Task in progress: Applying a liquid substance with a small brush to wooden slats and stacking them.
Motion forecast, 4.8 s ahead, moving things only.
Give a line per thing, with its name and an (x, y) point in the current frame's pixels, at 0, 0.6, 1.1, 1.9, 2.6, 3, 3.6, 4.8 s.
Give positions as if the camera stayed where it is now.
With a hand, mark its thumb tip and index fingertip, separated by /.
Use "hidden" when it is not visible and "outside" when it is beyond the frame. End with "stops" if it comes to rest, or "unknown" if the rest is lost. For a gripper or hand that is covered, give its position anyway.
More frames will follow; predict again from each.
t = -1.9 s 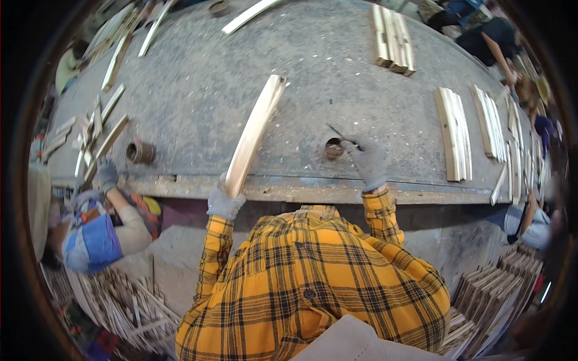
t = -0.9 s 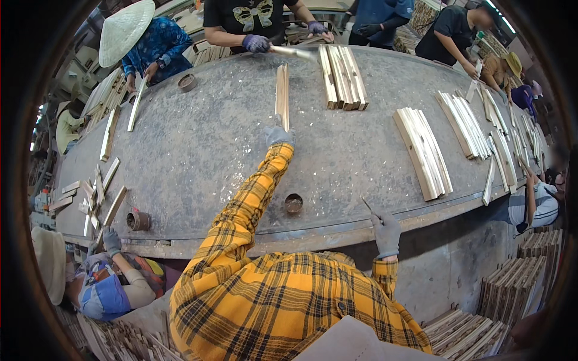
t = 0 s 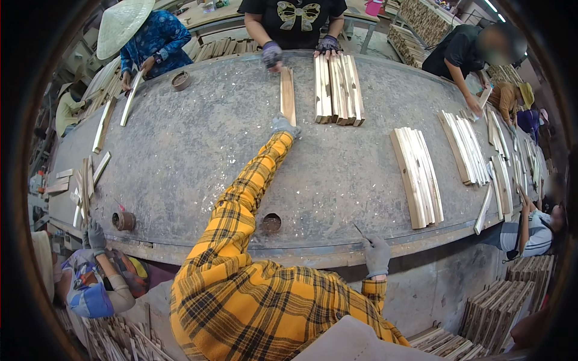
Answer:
pale wooden slat: (287, 96) (238, 73) stops
small thin applicator tool: (362, 234) (359, 233) (357, 232) (291, 197) (228, 196) (254, 194) (263, 186) (215, 214)
left hand: (299, 129)/(280, 117) (301, 111)/(293, 106) (262, 121)/(248, 113) (207, 231)/(200, 223) (200, 187)/(199, 179) (211, 104)/(209, 98) (195, 140)/(192, 135) (191, 176)/(177, 170)
right hand: (364, 240)/(366, 237) (363, 239)/(365, 236) (358, 238)/(360, 234) (299, 204)/(300, 198) (233, 200)/(235, 195) (257, 200)/(261, 195) (268, 190)/(271, 186) (221, 219)/(220, 213)

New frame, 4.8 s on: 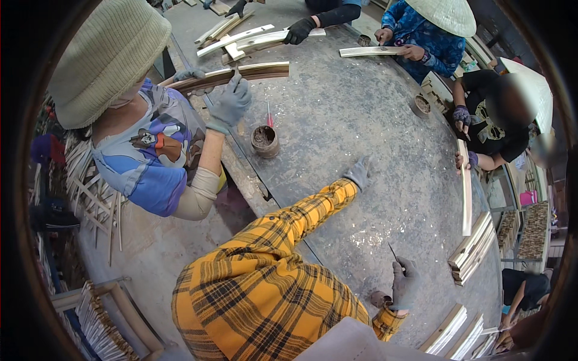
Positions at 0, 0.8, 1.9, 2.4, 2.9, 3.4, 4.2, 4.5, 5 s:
small thin applicator tool: (395, 255) (404, 255) (438, 276) (413, 308) (412, 313) (402, 317) (406, 319) (412, 311) (411, 314)
left hand: (373, 175)/(370, 155) (393, 167)/(392, 148) (411, 200)/(414, 189) (407, 197)/(412, 186) (400, 200)/(406, 187) (449, 146)/(459, 133) (413, 194)/(410, 189) (406, 187)/(404, 179) (411, 194)/(409, 189)
right hand: (395, 264)/(399, 259) (404, 267)/(408, 263) (434, 285)/(430, 288) (407, 310)/(407, 316) (408, 317)/(406, 318) (399, 321)/(398, 323) (403, 319)/(400, 322) (407, 314)/(404, 317) (407, 316)/(404, 318)

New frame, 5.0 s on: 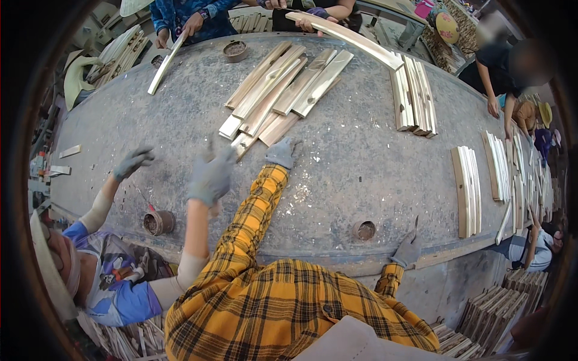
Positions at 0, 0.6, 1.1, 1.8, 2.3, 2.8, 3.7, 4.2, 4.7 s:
small thin applicator tool: (416, 226) (417, 227) (417, 232) (418, 232) (417, 230) (418, 233) (422, 228) (384, 240) (382, 239)
whitish wooden slat with dark knot: hidden hidden hidden (261, 101) (266, 89) (264, 139) (321, 208) (326, 214) (336, 214)
left hand: (300, 145)/(296, 141) (300, 147)/(292, 137) (302, 151)/(298, 141) (299, 149)/(297, 141) (256, 118)/(240, 106) (254, 188)/(249, 161) (300, 226)/(318, 227) (305, 267)/(305, 230) (308, 265)/(308, 234)
right hand: (414, 232)/(414, 234) (414, 233)/(415, 235) (414, 239)/(416, 240) (415, 240)/(417, 239) (414, 237)/(416, 238) (415, 240)/(416, 243) (420, 239)/(419, 241) (396, 254)/(394, 247) (397, 239)/(393, 237)

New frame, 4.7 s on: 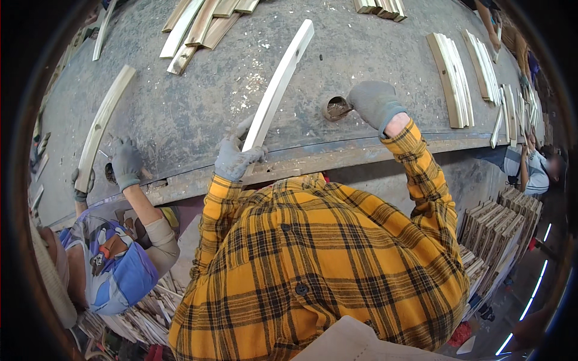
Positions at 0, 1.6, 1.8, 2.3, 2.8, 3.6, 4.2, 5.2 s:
small thin applicator tool: (344, 107) (280, 116) (279, 114) (309, 100) (298, 94) (449, 96) hidden (315, 72)
whitish wooden slat with dark knot: (278, 86) (269, 101) (269, 99) (270, 67) (314, 43) (457, 79) (442, 78) (442, 78)
grained wooden slat with knot: hidden hidden hidden (199, 7) (199, 7) (199, 7) (199, 2) (287, 77)
left hand: (262, 151)/(255, 118) (257, 151)/(272, 120) (259, 150)/(272, 119) (267, 137)/(241, 104) (293, 127)/(275, 91) (287, 86)/(262, 62) (185, 37)/(173, 32) (285, 147)/(272, 115)
right hand: (362, 103)/(357, 104) (307, 129)/(298, 119) (303, 127)/(295, 117) (314, 116)/(311, 113) (295, 108)/(300, 105) (452, 102)/(456, 103) (452, 109)/(461, 106) (350, 91)/(337, 74)

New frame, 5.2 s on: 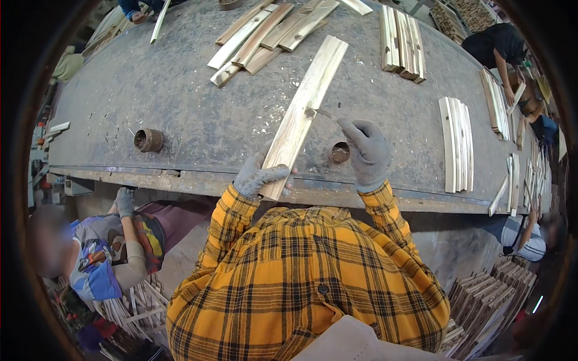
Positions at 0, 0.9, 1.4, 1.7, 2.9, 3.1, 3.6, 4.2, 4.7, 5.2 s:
small thin applicator tool: (327, 116) (331, 132) (328, 135) (328, 127) (332, 141) (341, 136) (333, 131) (296, 138) (289, 134) (277, 124)
grained wooden slat with knot: (303, 115) (313, 124) (314, 128) (310, 127) (309, 116) (311, 99) (302, 106) (278, 111) (273, 106) (258, 93)
left hand: (286, 170)/(284, 142) (297, 177)/(294, 150) (296, 180)/(296, 153) (294, 180)/(291, 152) (282, 160)/(298, 148) (295, 169)/(285, 132) (291, 173)/(268, 139) (268, 176)/(245, 147) (265, 172)/(242, 142) (250, 158)/(229, 129)
right hand: (352, 139)/(344, 122) (348, 148)/(341, 135) (346, 150)/(338, 138) (343, 144)/(337, 130) (344, 155)/(339, 152) (352, 149)/(347, 146) (343, 139)/(338, 136) (307, 145)/(303, 142) (301, 141)/(296, 138) (289, 130)/(284, 126)

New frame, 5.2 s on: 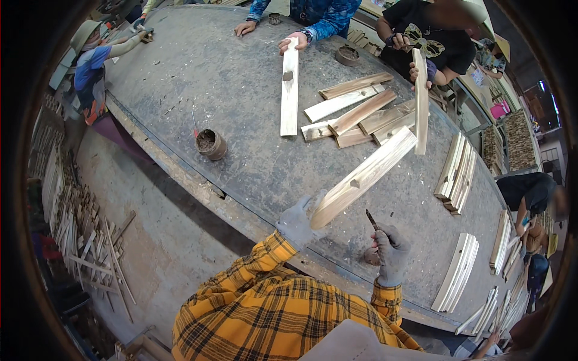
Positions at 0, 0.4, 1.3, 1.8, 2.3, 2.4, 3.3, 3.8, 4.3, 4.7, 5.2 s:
small thin applicator tool: (372, 221) (376, 223) (348, 193) (329, 188) (356, 205) (374, 218) (434, 246) (430, 253) (453, 267) hidden hidden
grained wooden slat with knot: (363, 178) (365, 177) (311, 142) (307, 145) (348, 152) (367, 164) (434, 237) (447, 235) (458, 256) (458, 268) (455, 262)
left hand: (325, 231)/(317, 191) (328, 230)/(322, 191) (292, 195)/(278, 162) (285, 194)/(275, 162) (308, 200)/(306, 161) (321, 209)/(322, 169) (392, 268)/(406, 239) (415, 274)/(422, 239) (388, 257)/(398, 228) (358, 227)/(363, 199) (345, 197)/(349, 175)
right hand: (380, 233)/(377, 227) (384, 235)/(381, 230) (356, 203)/(354, 200) (338, 194)/(337, 192) (366, 221)/(363, 218) (381, 233)/(378, 232) (434, 259)/(440, 253) (426, 259)/(422, 258) (451, 272)/(453, 275) (453, 282)/(454, 285) (451, 280)/(455, 281)

